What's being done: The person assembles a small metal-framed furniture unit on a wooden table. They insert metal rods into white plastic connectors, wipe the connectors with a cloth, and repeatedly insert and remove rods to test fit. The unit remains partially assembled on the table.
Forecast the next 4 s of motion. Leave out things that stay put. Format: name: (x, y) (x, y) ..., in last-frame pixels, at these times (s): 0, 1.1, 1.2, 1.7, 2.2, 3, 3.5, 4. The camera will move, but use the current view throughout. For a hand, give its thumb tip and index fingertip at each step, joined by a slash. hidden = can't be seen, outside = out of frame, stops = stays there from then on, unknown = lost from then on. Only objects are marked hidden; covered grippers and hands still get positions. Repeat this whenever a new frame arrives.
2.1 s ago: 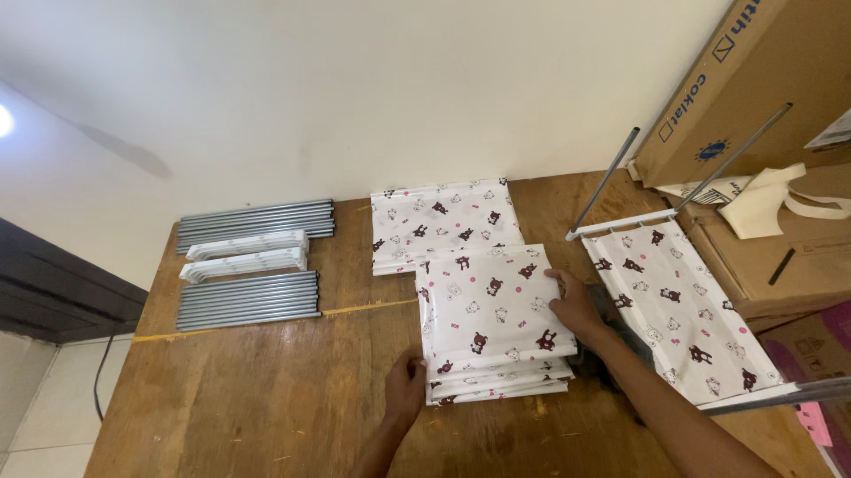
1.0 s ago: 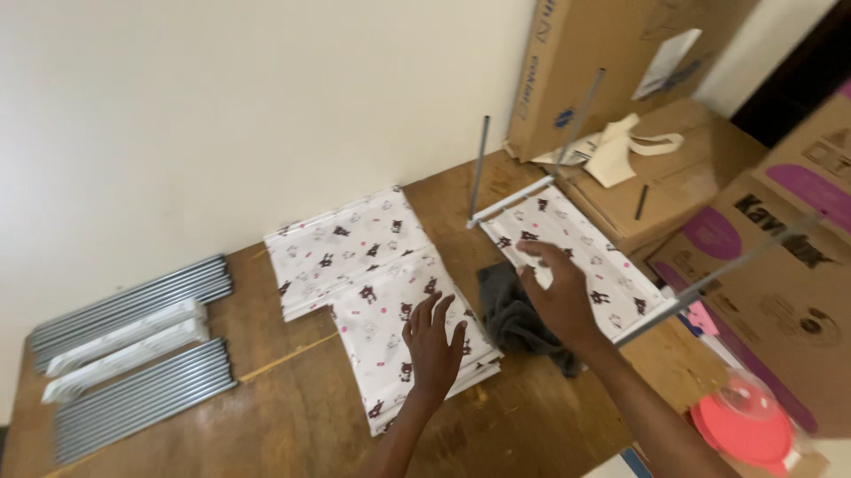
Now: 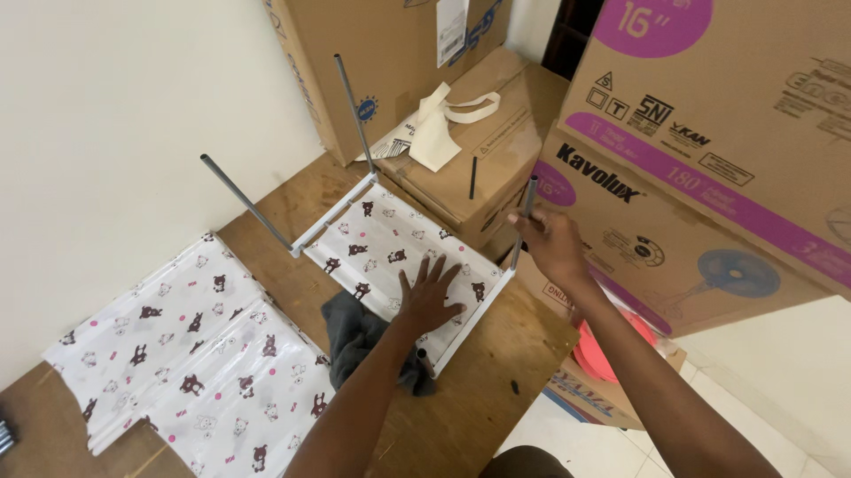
gray metal rod: (524, 223) (519, 217) (519, 213) (517, 210) (527, 214) (529, 211) (532, 156) (437, 142)
left hand: (462, 310)/(456, 267) (435, 322)/(452, 279) (439, 322)/(452, 278) (438, 325)/(453, 278) (425, 318)/(449, 276) (436, 323)/(450, 273) (433, 324)/(447, 272) (364, 229)/(368, 218)
right hand: (516, 218)/(516, 215) (505, 219)/(498, 219) (506, 203)/(507, 213) (492, 209)/(519, 219) (505, 196)/(519, 219) (511, 194)/(521, 212) (493, 144)/(518, 171) (440, 93)/(431, 117)

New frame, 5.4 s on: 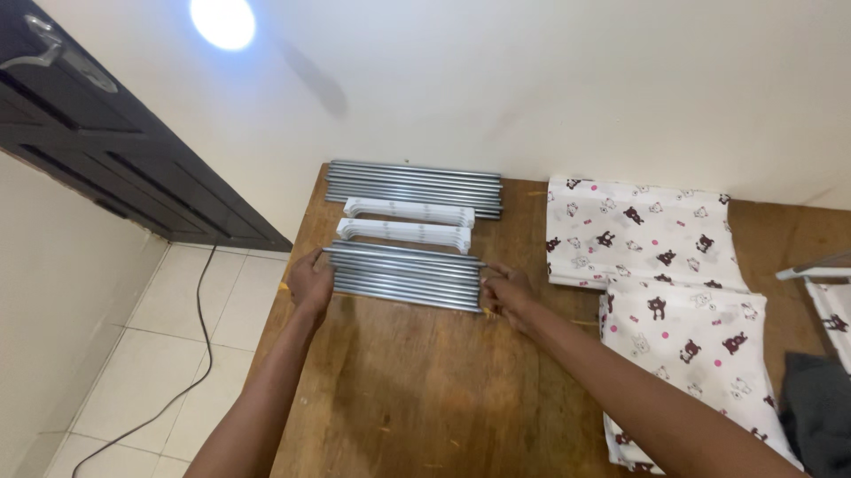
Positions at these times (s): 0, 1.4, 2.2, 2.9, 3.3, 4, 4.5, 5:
left hand: (333, 262)/(320, 247) outside outside outside outside outside outside outside
right hand: (484, 281)/(484, 267) outside outside outside outside outside outside outside

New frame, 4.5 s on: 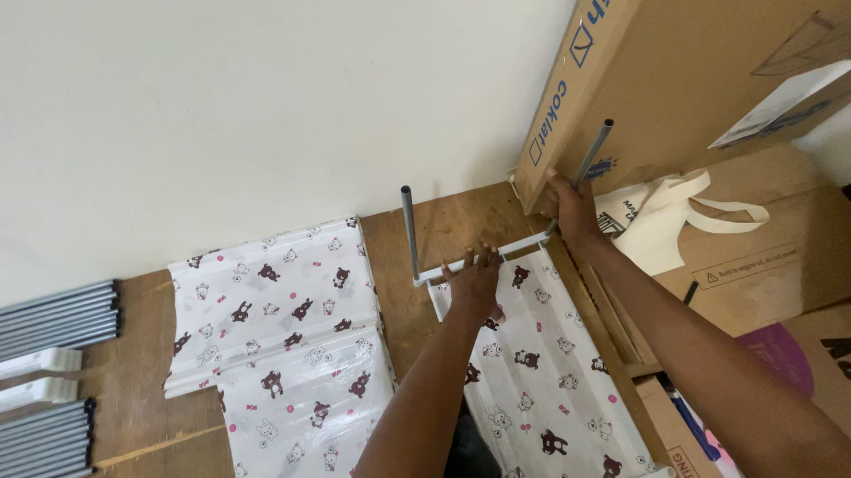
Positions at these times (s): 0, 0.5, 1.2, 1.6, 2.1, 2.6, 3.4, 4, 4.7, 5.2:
gray metal rod: (580, 177) (591, 186) (586, 182) (587, 187) (580, 184) (600, 182) (741, 187) (466, 225) outside outside
left hand: (498, 324)/(495, 250) (553, 324)/(523, 253) (547, 331)/(530, 257) (548, 333)/(533, 258) (550, 332)/(534, 258) (551, 334)/(537, 259) (575, 209)/(558, 188) (233, 228)/(232, 210) outside outside
right hand: (553, 173)/(563, 191) (553, 179)/(560, 206) (552, 179)/(557, 210) (557, 191)/(565, 202) (559, 204)/(558, 202) (571, 197)/(570, 202) (769, 139)/(728, 172) (677, 216)/(661, 233) (48, 358)/(73, 349) (76, 421)/(97, 398)

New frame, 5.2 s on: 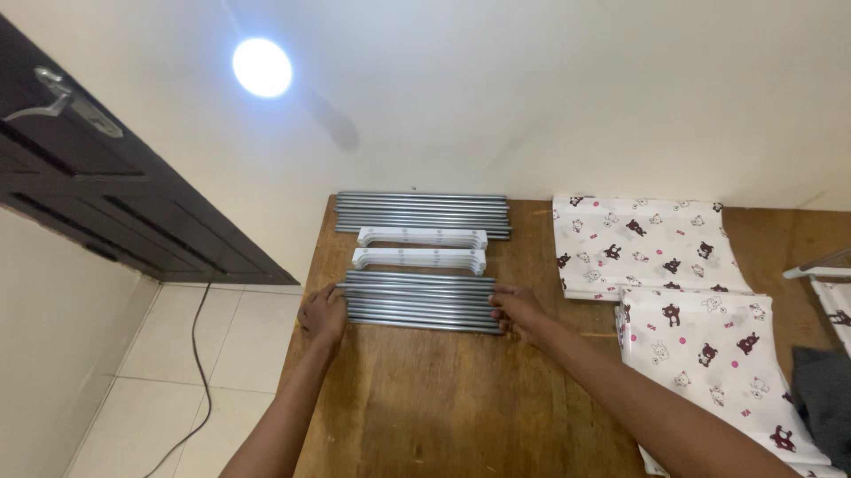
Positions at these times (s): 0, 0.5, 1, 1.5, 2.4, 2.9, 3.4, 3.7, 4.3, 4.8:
left hand: (341, 295)/(334, 285) (396, 282)/(391, 256) (755, 377)/(778, 341) outside outside outside outside outside outside outside
right hand: (492, 299)/(492, 288) (579, 314)/(581, 297) outside outside outside outside outside outside outside outside

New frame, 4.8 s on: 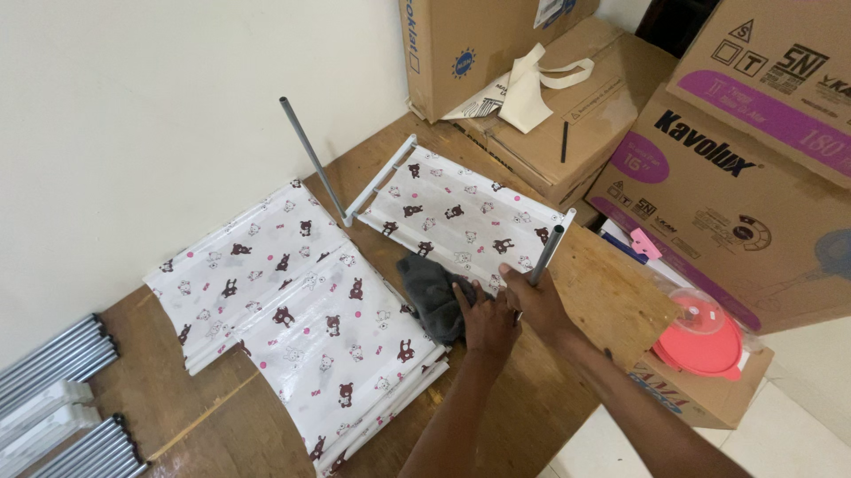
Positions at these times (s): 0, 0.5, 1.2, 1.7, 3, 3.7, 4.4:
gray metal rod: (537, 274) (544, 282) (533, 269) (536, 286) (244, 316) outside hidden
left hand: (515, 317)/(504, 291) (516, 320)/(503, 290) (513, 322)/(508, 297) (513, 324)/(504, 300) (55, 410)/(109, 373) outside outside
right hand: (503, 269)/(521, 299) (510, 268)/(528, 302) (495, 267)/(530, 293) (519, 277)/(523, 291) (372, 232)/(358, 239) (113, 434)/(131, 416) (132, 447)/(160, 404)

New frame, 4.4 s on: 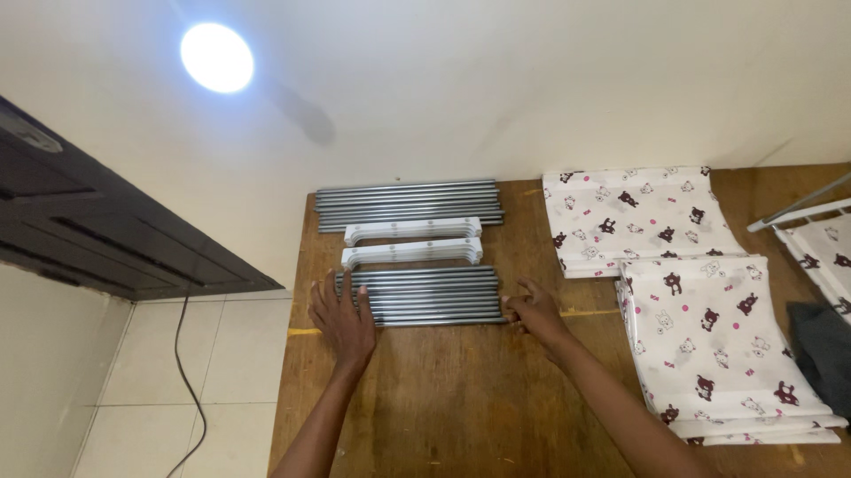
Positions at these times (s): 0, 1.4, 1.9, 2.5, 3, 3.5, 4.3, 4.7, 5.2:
gray metal rod: (808, 199) outside outside outside outside outside outside (846, 168) outside
bear-print shelf with white connectors: (824, 259) outside outside outside outside outside outside outside outside
left hand: (362, 290)/(347, 271) (774, 212)/(768, 197) (774, 214)/(772, 213) (779, 215)/(776, 210) (772, 215)/(770, 212) (767, 215)/(768, 212) (773, 219)/(770, 215) (767, 219)/(763, 216) (758, 220)/(757, 219)
right hand: (506, 300)/(518, 280) outside (848, 141)/(847, 173) (841, 144)/outside (842, 152)/outside (850, 146)/outside (832, 156)/(835, 188) (821, 157)/(843, 187) outside

